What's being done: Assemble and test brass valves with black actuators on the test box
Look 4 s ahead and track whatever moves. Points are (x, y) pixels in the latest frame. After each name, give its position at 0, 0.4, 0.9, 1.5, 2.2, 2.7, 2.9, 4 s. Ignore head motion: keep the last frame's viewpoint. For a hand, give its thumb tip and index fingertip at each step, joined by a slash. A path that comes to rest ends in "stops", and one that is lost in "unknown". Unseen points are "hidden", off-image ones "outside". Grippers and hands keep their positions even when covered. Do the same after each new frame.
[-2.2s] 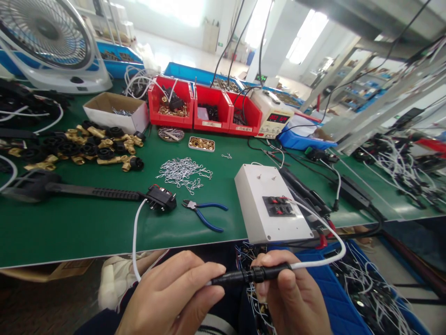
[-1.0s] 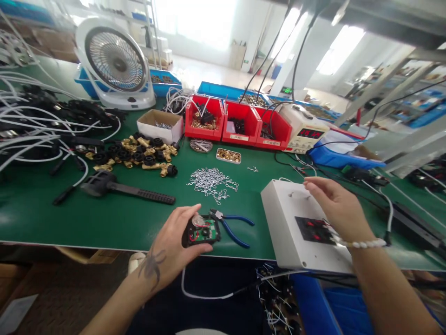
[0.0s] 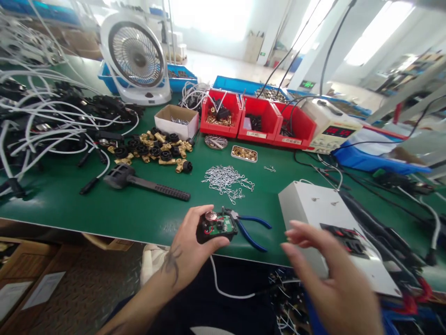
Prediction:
black actuator with circuit board and white cable: (217, 226) (225, 221) (225, 220) (225, 220) (225, 220) (230, 221) (231, 220) (224, 227)
brass valve with black mount: (184, 167) (184, 167) (188, 166) (251, 260) (242, 297) (267, 293) (270, 301) (251, 293)
blue-handled cutting pliers: (248, 226) (260, 225) (274, 232) stops
left hand: (226, 236)/(212, 209) (222, 200)/(220, 190) (195, 169)/(195, 162) (273, 274)/(251, 242) (247, 252)/(256, 295) (233, 234)/(231, 208) (233, 227)/(231, 207) (203, 218)/(222, 201)
right hand: (275, 248)/(274, 226) (258, 237)/(258, 224) (260, 257)/(258, 242) (248, 287)/(255, 254) (239, 312)/(239, 260) (271, 324)/(263, 269) (270, 325)/(267, 274) outside/(252, 269)

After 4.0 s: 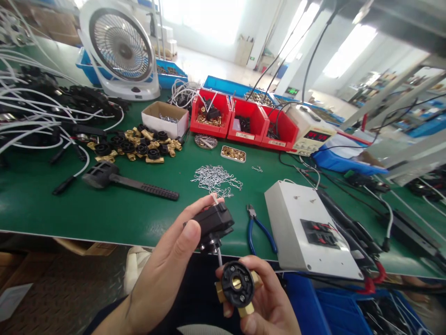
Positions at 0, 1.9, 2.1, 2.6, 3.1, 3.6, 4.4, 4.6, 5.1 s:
black actuator with circuit board and white cable: (213, 224) (231, 242) (236, 229) (247, 239) (240, 231) (218, 221) (217, 220) (215, 218) (222, 223)
brass valve with black mount: (238, 286) (244, 275) (240, 266) (256, 290) (249, 272) (224, 244) (220, 245) (218, 240) (226, 255)
small metal retaining clip: hidden hidden hidden hidden hidden hidden (227, 188) (231, 186) (236, 228)
left hand: (192, 216)/(211, 199) (234, 263)/(233, 204) (253, 292)/(228, 204) (242, 283)/(235, 222) (240, 273)/(235, 221) (220, 247)/(215, 211) (219, 251)/(212, 210) (217, 247)/(207, 209) (223, 261)/(215, 209)
right hand: (247, 326)/(239, 263) (248, 287)/(244, 249) (254, 262)/(244, 240) (301, 244)/(262, 215) (279, 215)/(267, 204) (285, 189)/(288, 191) (227, 192)/(226, 191) (231, 191)/(229, 192) (241, 221)/(233, 218)

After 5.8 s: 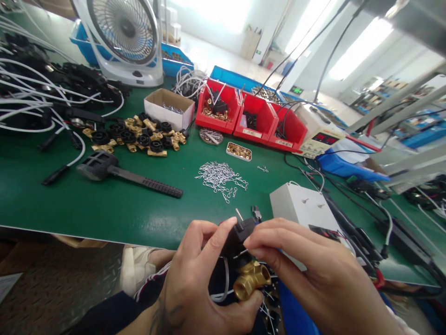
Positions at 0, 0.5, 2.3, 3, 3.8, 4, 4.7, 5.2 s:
black actuator with circuit board and white cable: (240, 236) (237, 236) (218, 220) (220, 221) stops
brass valve with black mount: (252, 280) (248, 280) (222, 246) (222, 247) (222, 249) stops
blue-handled cutting pliers: (256, 214) (256, 214) (412, 227) (331, 225) (400, 240) (268, 237) (257, 239) (366, 224)
small metal retaining clip: (242, 253) (239, 252) (224, 225) (223, 227) (222, 230) stops
left hand: (239, 277)/(233, 219) (237, 275)/(231, 218) (220, 248)/(218, 207) (220, 251)/(220, 207) (220, 254)/(224, 210) stops
right hand: (255, 241)/(246, 255) (259, 240)/(246, 253) (321, 217)/(322, 203) (283, 221)/(282, 215) (298, 217)/(301, 212) (272, 229)/(267, 225) (271, 234)/(265, 229) (297, 221)/(297, 217)

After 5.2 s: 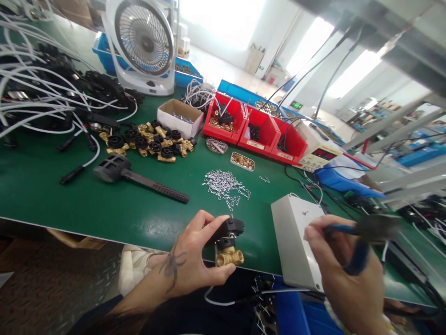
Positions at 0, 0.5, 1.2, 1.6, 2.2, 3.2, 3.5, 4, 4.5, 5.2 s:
blue-handled cutting pliers: (361, 238) (259, 249) (257, 248) (258, 249) (233, 260) (283, 251) (285, 252) (262, 252) (296, 251) (277, 250)
left hand: (226, 261)/(232, 219) (227, 262)/(233, 220) (228, 261)/(233, 221) (228, 261)/(231, 219) (233, 270)/(237, 231) (229, 263)/(225, 244) (230, 261)/(225, 243) (229, 263)/(224, 245) (230, 265)/(224, 247) (227, 265)/(222, 248)
right hand: (298, 232)/(298, 228) (278, 241)/(273, 240) (277, 242)/(272, 243) (268, 248)/(261, 246) (245, 242)/(233, 244) (284, 245)/(277, 243) (281, 248)/(274, 246) (279, 250)/(273, 251) (284, 242)/(278, 240) (282, 247)/(272, 244)

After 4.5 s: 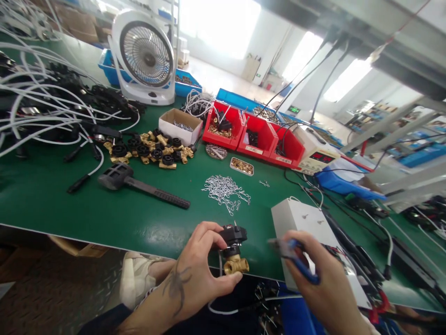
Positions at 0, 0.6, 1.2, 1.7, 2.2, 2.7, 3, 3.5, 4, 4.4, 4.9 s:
blue-handled cutting pliers: (296, 255) (278, 254) (253, 262) (256, 262) (260, 261) (264, 261) (272, 260) (307, 259) (261, 259) (261, 259) (332, 259)
right hand: (284, 246)/(278, 244) (283, 251)/(273, 248) (270, 263)/(261, 265) unknown

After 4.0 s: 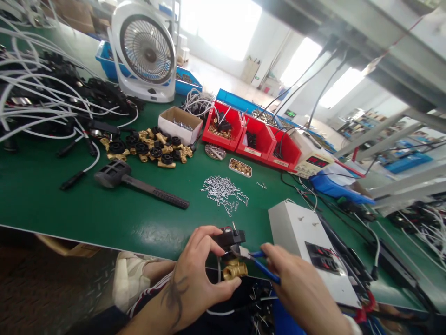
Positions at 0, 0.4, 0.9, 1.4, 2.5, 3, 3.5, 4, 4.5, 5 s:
blue-handled cutting pliers: (259, 261) (259, 260) (329, 262) (257, 258) (289, 261) (259, 262) (319, 266) (258, 263) (274, 257) (252, 240)
left hand: (226, 271)/(222, 257) (226, 270)/(220, 258) (226, 269)/(221, 257) (227, 270)/(220, 256) (226, 271)/(219, 257) (226, 271)/(220, 259) (228, 271)/(221, 260) (227, 271)/(220, 260) (227, 271)/(221, 260) (226, 262)/(219, 243)
right hand: (283, 253)/(274, 253) (286, 259)/(272, 257) (292, 249)/(284, 244) (289, 256)/(272, 251) (289, 253)/(278, 248) (285, 258)/(269, 254) (295, 252)/(285, 247) (291, 262)/(272, 256) (287, 256)/(271, 249) (247, 248)/(261, 233)

